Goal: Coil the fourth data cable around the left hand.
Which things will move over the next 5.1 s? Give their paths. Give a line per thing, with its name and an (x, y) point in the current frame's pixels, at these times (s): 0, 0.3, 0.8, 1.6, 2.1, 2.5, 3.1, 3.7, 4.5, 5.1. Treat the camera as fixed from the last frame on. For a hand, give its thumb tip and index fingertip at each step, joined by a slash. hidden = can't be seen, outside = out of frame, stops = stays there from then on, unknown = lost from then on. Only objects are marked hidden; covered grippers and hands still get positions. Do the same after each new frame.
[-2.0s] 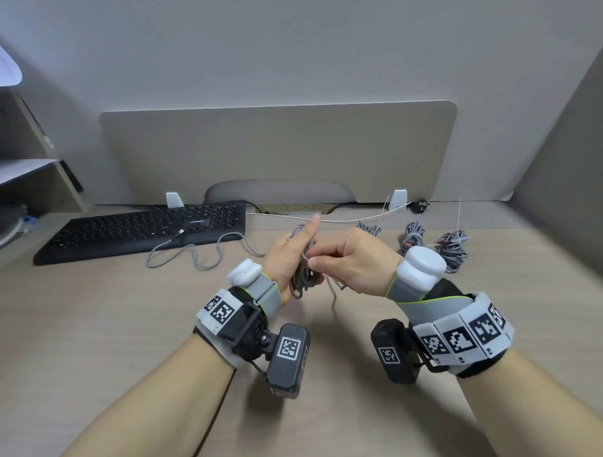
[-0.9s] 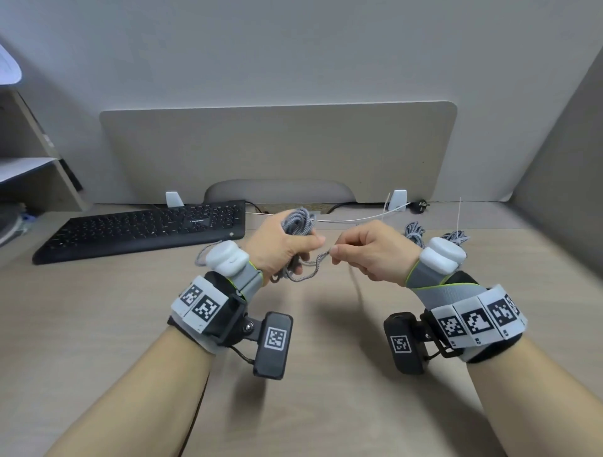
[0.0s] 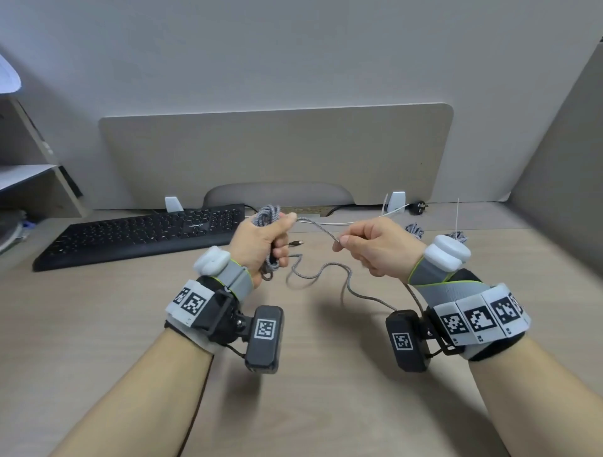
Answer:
gray braided data cable: (269, 236) (299, 256) (301, 254) (262, 228) (311, 266) (265, 235) (299, 253) (240, 223) (312, 267) (263, 227)
left hand: (293, 218)/(284, 221) (326, 234)/(320, 242) (331, 228)/(316, 239) (292, 220)/(277, 220) (331, 263)/(325, 258) (281, 223)/(273, 226) (326, 231)/(306, 237) (253, 202)/(244, 206) (326, 269)/(322, 257) (278, 219)/(269, 215)
right hand: (342, 238)/(337, 253) (339, 234)/(338, 250) (314, 259)/(321, 272) (334, 251)/(338, 271) (338, 242)/(338, 262) (339, 237)/(336, 255) (312, 262)/(317, 279) (330, 252)/(328, 270) (337, 248)/(338, 264) (331, 243)/(322, 250)

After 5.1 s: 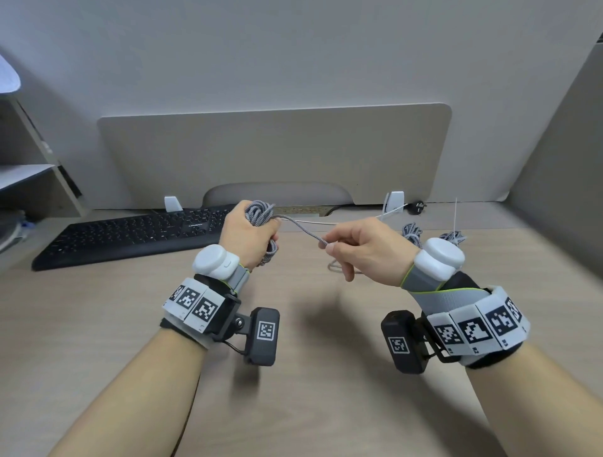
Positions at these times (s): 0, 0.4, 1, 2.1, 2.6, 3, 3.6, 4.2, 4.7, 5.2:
gray braided data cable: (262, 226) (281, 239) (290, 246) (317, 264) (304, 252) (289, 246) (295, 247) (269, 218) (265, 217) (304, 240)
left hand: (276, 218)/(267, 215) (304, 217)/(288, 226) (305, 231)/(292, 234) (348, 274)/(332, 257) (314, 248)/(310, 242) (314, 224)/(297, 232) (311, 241)/(300, 237) (287, 209)/(272, 204) (281, 199)/(269, 200) (329, 240)/(315, 226)
right hand: (329, 243)/(320, 249) (337, 242)/(335, 254) (312, 258)/(314, 255) (338, 259)/(357, 274) (334, 248)/(338, 264) (340, 240)/(341, 257) (313, 259)/(324, 275) (313, 265)/(319, 274) (327, 265)/(330, 275) (333, 257)/(334, 269)

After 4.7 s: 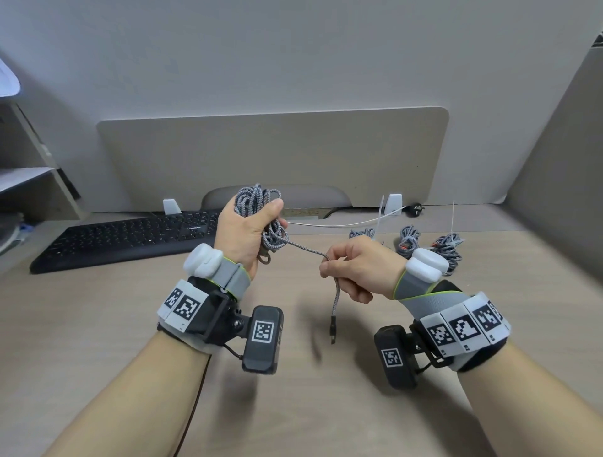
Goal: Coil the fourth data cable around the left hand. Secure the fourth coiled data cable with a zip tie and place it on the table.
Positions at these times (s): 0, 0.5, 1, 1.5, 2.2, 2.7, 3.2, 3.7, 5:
gray braided data cable: (262, 220) (302, 243) (297, 241) (311, 254) (303, 244) (328, 263) (377, 267) (497, 277) (472, 290)
left hand: (279, 202)/(267, 203) (326, 243)/(312, 229) (314, 245)/(306, 231) (336, 248)/(324, 239) (326, 248)/(307, 223) (332, 280)/(324, 222) (394, 296)/(385, 257) (492, 314)/(509, 310) (448, 290)/(456, 284)
right hand: (324, 268)/(328, 278) (331, 260)/(331, 272) (326, 254)/(338, 267) (332, 240)/(335, 256) (331, 230)/(335, 246) (311, 245)/(328, 268) (384, 263)/(379, 270) (520, 285)/(509, 289) (588, 332)/outside

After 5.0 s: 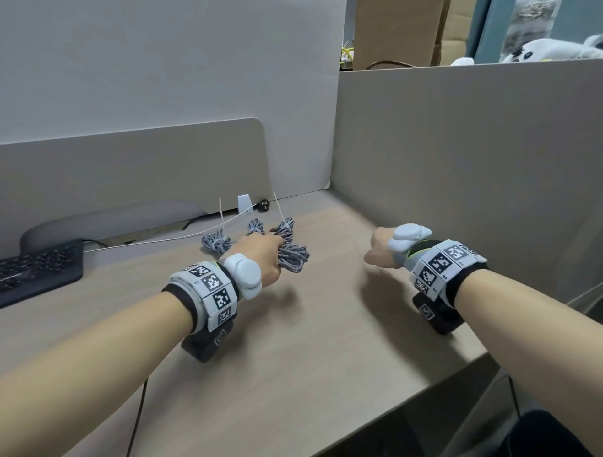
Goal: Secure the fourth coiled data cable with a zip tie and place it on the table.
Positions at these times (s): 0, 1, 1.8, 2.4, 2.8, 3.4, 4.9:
gray braided data cable: (289, 256) (208, 256) (201, 273) (203, 273) (208, 270) (209, 261) (228, 247)
white zip tie: hidden (207, 252) (204, 274) (206, 273) (208, 271) (209, 263) (239, 252)
left hand: (272, 262)/(279, 256) (220, 278)/(222, 271) (220, 287)/(222, 284) (222, 283)/(222, 281) (227, 282)/(228, 277) (237, 269)/(230, 270) (240, 251)/(214, 257)
right hand: (358, 262)/(371, 260) (227, 266)/(230, 263) (228, 284)/(224, 279) (228, 280)/(225, 276) (229, 276)/(232, 269) (232, 268)/(234, 260) (253, 256)/(251, 257)

